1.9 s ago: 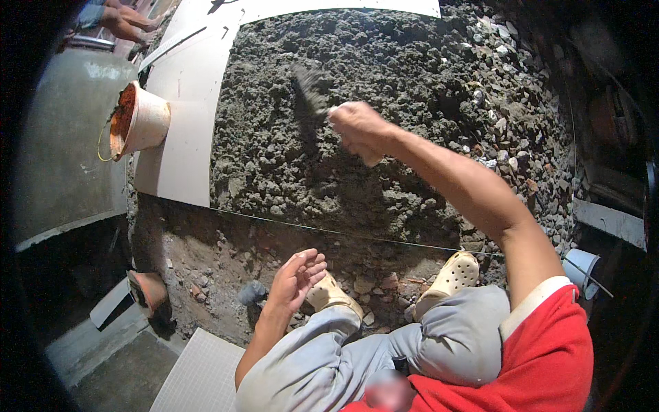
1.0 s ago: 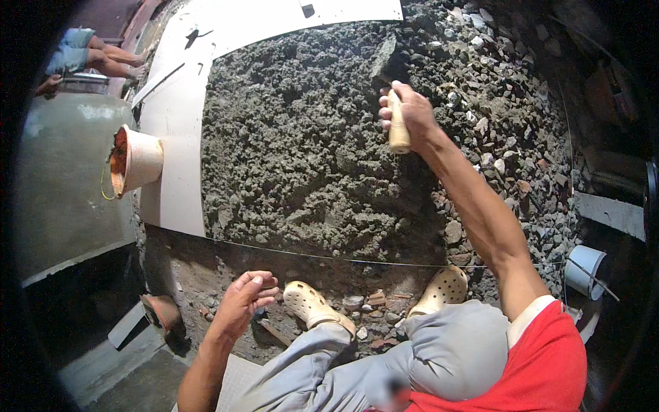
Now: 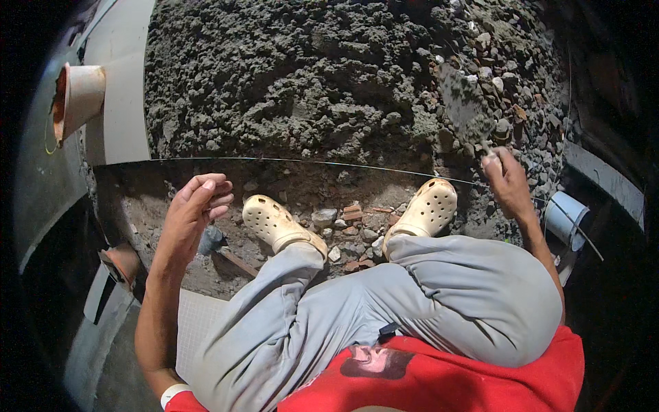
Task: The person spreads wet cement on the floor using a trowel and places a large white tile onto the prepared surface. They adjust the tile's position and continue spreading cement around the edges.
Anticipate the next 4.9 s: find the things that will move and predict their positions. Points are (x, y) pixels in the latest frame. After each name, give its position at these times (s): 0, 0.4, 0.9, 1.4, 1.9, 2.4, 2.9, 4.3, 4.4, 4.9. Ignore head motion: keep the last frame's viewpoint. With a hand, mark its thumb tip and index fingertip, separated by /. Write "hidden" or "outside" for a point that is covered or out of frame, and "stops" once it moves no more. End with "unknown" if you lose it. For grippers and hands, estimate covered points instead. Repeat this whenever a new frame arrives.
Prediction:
wooden-handled trowel: (476, 129) (446, 163) (406, 157) (405, 125) (469, 63) outside outside hidden hidden hidden
left hand: (212, 180)/(225, 178) (369, 173)/(369, 150) (396, 159)/(386, 123) (365, 104)/(365, 81) (240, 130)/(248, 107) (230, 187)/(232, 170) (262, 139)/(264, 119) outside outside outside
right hand: (487, 160)/(489, 161) (441, 189)/(448, 184) (406, 178)/(412, 181) (411, 147)/(417, 150) (477, 105)/(473, 106) outside (432, 20)/(438, 19) outside unknown

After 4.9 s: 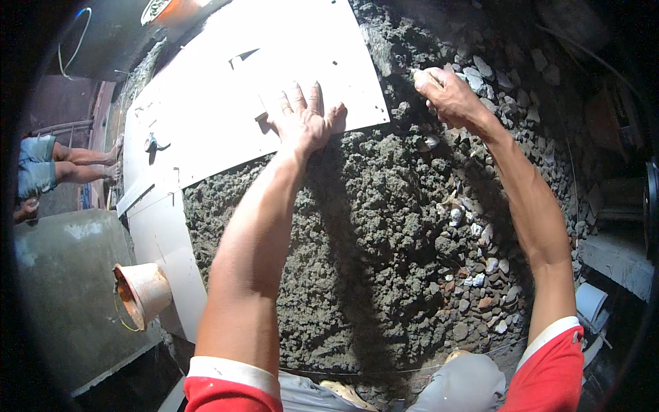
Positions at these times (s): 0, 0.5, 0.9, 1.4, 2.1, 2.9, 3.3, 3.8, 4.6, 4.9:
wooden-handled trowel: (391, 66) (382, 50) (395, 33) (383, 22) (377, 4) outside outside outside (381, 21) (411, 94)
right hand: (419, 84)/(421, 90) (405, 61)/(415, 66) (421, 48)/(426, 58) (402, 33)/(409, 42) (394, 12)/(401, 23) (380, 1)/(385, 12) (376, 1)/(384, 12) outside (411, 28)/(428, 38) (443, 104)/(465, 127)

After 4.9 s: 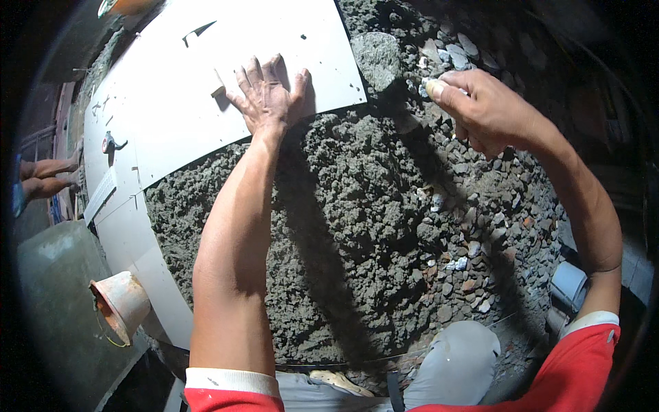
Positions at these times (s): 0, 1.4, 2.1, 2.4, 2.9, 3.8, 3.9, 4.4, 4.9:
wooden-handled trowel: (395, 72) (378, 56) (432, 35) (354, 12) outside outside outside outside outside
right hand: (433, 85)/(456, 112) (404, 79)/(406, 70) (452, 55)/(450, 62) (379, 25)/(383, 30) (413, 8)/(416, 18) outside outside outside outside/(406, 0)

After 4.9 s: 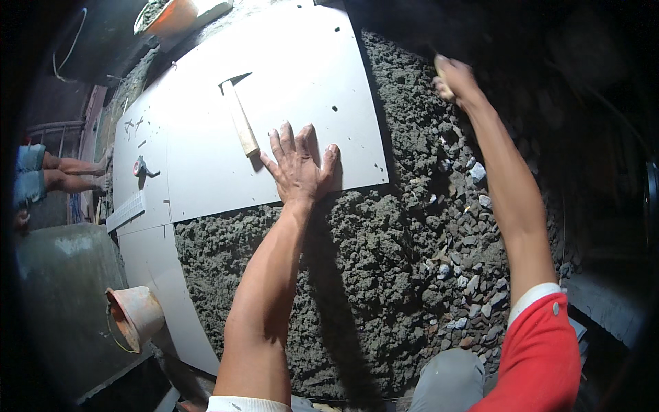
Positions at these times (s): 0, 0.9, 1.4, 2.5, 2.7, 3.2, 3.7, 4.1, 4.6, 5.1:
wooden-handled trowel: (430, 51) (434, 92) (422, 56) (472, 267) (471, 279) (424, 205) (426, 229) (430, 223) (453, 271) (437, 269)
left hand: (332, 149)/(307, 127) (331, 147)/(305, 125) (334, 146)/(305, 123) (318, 141)/(296, 121) (314, 157)/(298, 136) (317, 166)/(310, 145) (324, 165)/(316, 146) (327, 170)/(318, 153) (329, 165)/(317, 144) (328, 165)/(317, 146)
right hand: (437, 52)/(433, 64) (465, 118)/(458, 106) (442, 71)/(441, 59) (484, 298)/(487, 274) (489, 301)/(493, 275) (453, 214)/(440, 202) (450, 241)/(435, 239) (466, 242)/(455, 223) (484, 299)/(484, 276) (457, 288)/(463, 271)

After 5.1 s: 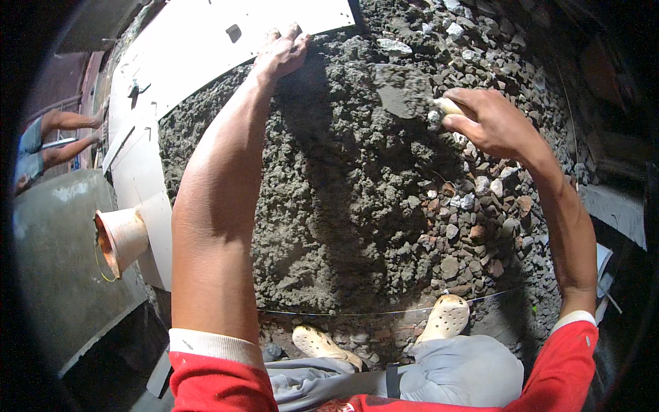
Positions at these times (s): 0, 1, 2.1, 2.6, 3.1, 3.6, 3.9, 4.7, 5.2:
wooden-handled trowel: (420, 99) (426, 30) (391, 41) (386, 40) (413, 36) (422, 31) (388, 30) (411, 26) (389, 36)
right hand: (449, 119)/(454, 107) (446, 47)/(443, 54) (420, 37)/(421, 54) (412, 25)/(411, 49) (444, 31)/(431, 54) (454, 31)/(453, 53) (411, 21)/(414, 41) (437, 18)/(429, 37) (418, 27)/(415, 46)

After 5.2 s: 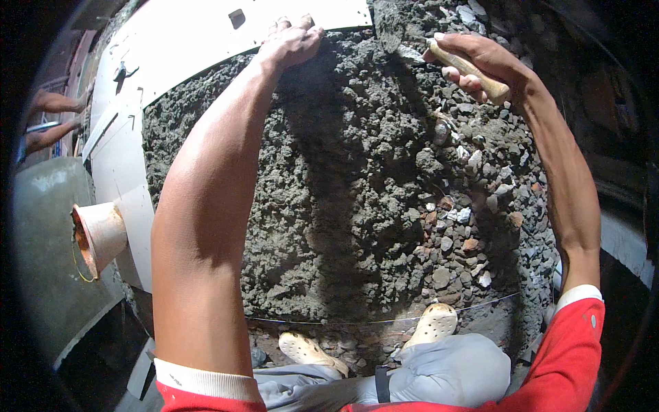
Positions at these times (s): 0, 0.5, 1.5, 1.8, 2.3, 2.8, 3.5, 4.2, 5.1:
wooden-handled trowel: (408, 43) (455, 116) (433, 102) (445, 78) (369, 26) (293, 67) (315, 91) (446, 185) (141, 110)
left hand: (319, 31)/(309, 18) (309, 38)/(308, 24) (253, 378)/(247, 358) (268, 376)/(262, 356) (271, 370)/(264, 350) (259, 370)/(251, 351) (259, 364)/(253, 344) (200, 306)/(195, 295) (181, 271)/(175, 260)
right hand: (441, 39)/(432, 57) (496, 160)/(496, 146) (454, 98)/(470, 102) (462, 74)/(482, 92) (407, 39)/(406, 15) (329, 90)/(329, 75) (353, 119)/(346, 105) (441, 198)/(440, 182) (162, 114)/(166, 104)

